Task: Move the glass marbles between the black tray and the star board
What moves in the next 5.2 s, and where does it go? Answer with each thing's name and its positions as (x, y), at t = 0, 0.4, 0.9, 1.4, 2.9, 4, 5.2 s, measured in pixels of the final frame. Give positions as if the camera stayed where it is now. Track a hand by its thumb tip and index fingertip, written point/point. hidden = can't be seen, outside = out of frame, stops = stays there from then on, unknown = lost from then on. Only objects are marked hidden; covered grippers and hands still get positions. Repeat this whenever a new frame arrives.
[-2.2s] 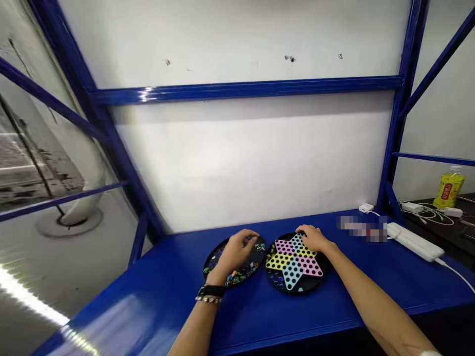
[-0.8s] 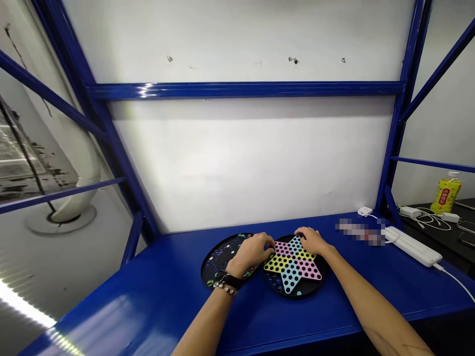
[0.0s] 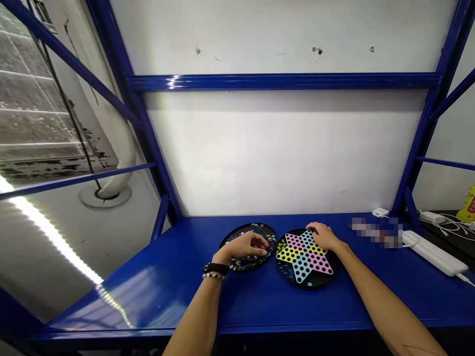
left hand: (268, 253)/(269, 250) (259, 254)/(259, 256) (266, 254)/(269, 252) (295, 229)/(296, 227) (292, 229)/(298, 229) (241, 263)/(236, 266) (284, 242)/(280, 247)
right hand: (315, 233)/(306, 229) (315, 233)/(305, 229) (315, 233)/(305, 229) (315, 233)/(304, 229) (315, 233)/(305, 229) (314, 234)/(304, 230) (275, 248)/(268, 241)

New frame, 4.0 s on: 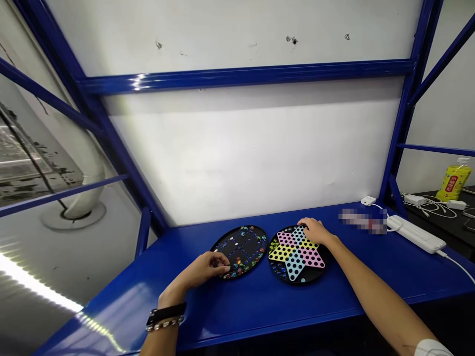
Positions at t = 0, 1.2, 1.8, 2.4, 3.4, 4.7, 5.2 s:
left hand: (233, 268)/(229, 272) (275, 243)/(272, 247) (267, 237)/(267, 229) (230, 229)/(232, 226) (235, 253)/(236, 254) (267, 238)/(268, 238) (264, 237)/(267, 236)
right hand: (306, 229)/(297, 226) (267, 249)/(259, 242) (274, 234)/(271, 237) (292, 228)/(289, 229) (293, 228)/(289, 225) (304, 220)/(301, 220) (303, 220)/(300, 221)

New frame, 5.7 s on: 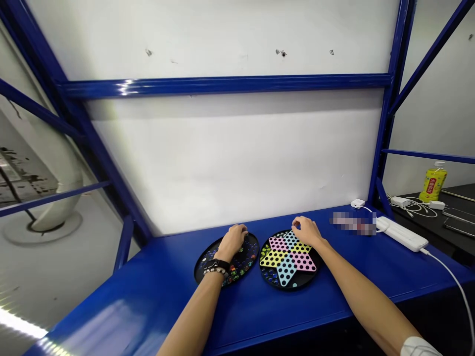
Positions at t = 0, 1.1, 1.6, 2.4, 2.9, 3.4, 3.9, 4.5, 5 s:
left hand: (246, 231)/(247, 231) (294, 229)/(297, 231) (292, 231)/(294, 224) (241, 254)/(237, 255) (231, 275)/(231, 272) (226, 285)/(227, 281) (225, 285)/(226, 282) (253, 262)/(253, 262) (251, 261)/(253, 261)
right hand: (294, 226)/(293, 227) (288, 216)/(290, 226) (287, 214)/(291, 225) (297, 224)/(304, 233) (301, 219)/(305, 231) (298, 219)/(305, 230) (296, 219)/(303, 230) stops

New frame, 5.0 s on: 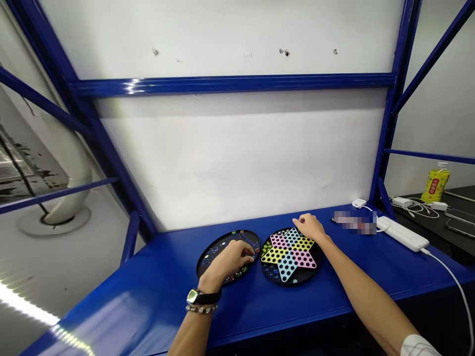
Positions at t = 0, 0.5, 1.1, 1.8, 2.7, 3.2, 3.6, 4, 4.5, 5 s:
bunch of red glass marbles: (236, 265) (236, 265) (236, 265) (236, 265) (236, 265) (239, 260) (242, 255) (244, 256) stops
left hand: (252, 257)/(255, 257) (276, 243)/(279, 242) (237, 232)/(237, 228) (214, 280)/(214, 276) (231, 275)/(234, 267) (241, 270)/(241, 267) (247, 257)/(248, 255) (252, 257)/(252, 261) (249, 266)/(249, 271) (250, 269)/(249, 271)
right hand: (294, 219)/(301, 229) (267, 229)/(267, 242) (303, 230)/(301, 231) (305, 230)/(303, 230) (302, 231)/(301, 228) (301, 231)/(300, 229) (300, 231)/(300, 229) (300, 231)/(300, 230) (299, 232)/(299, 231) (292, 228)/(295, 230)

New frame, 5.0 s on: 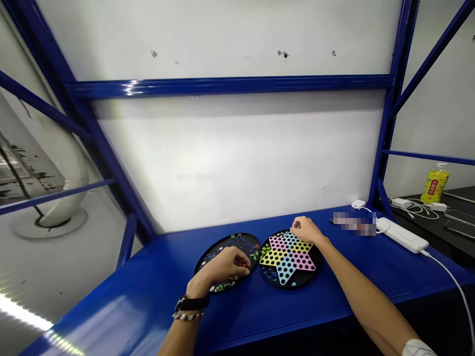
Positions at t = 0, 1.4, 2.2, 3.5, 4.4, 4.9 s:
left hand: (248, 273)/(247, 274) (253, 243)/(251, 243) (250, 245)/(249, 245) (275, 250)/(272, 250) (234, 237)/(237, 231) (252, 232)/(252, 231)
right hand: (292, 230)/(295, 232) (304, 254)/(313, 253) (309, 250)/(310, 249) (272, 245)/(276, 253) (309, 243)/(308, 245) (299, 235)/(302, 239)

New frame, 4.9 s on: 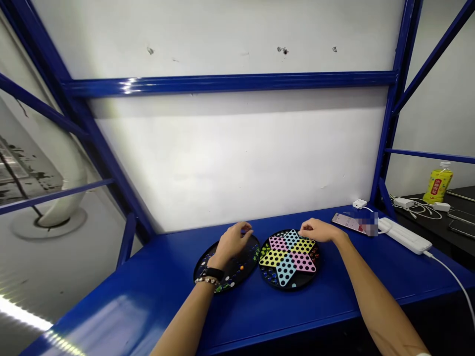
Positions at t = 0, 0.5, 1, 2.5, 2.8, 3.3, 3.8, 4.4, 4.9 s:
left hand: (252, 231)/(252, 230) (291, 244)/(293, 235) (236, 243)/(234, 242) (231, 272)/(228, 273) (231, 286)/(230, 286) (239, 261)/(239, 266) (259, 251)/(258, 252) (260, 253)/(257, 260) (260, 241)/(257, 260)
right hand: (299, 234)/(302, 238) (297, 250)/(302, 250) (304, 262)/(308, 263) (304, 256)/(316, 260) (302, 249)/(313, 252) (303, 242)/(311, 246) stops

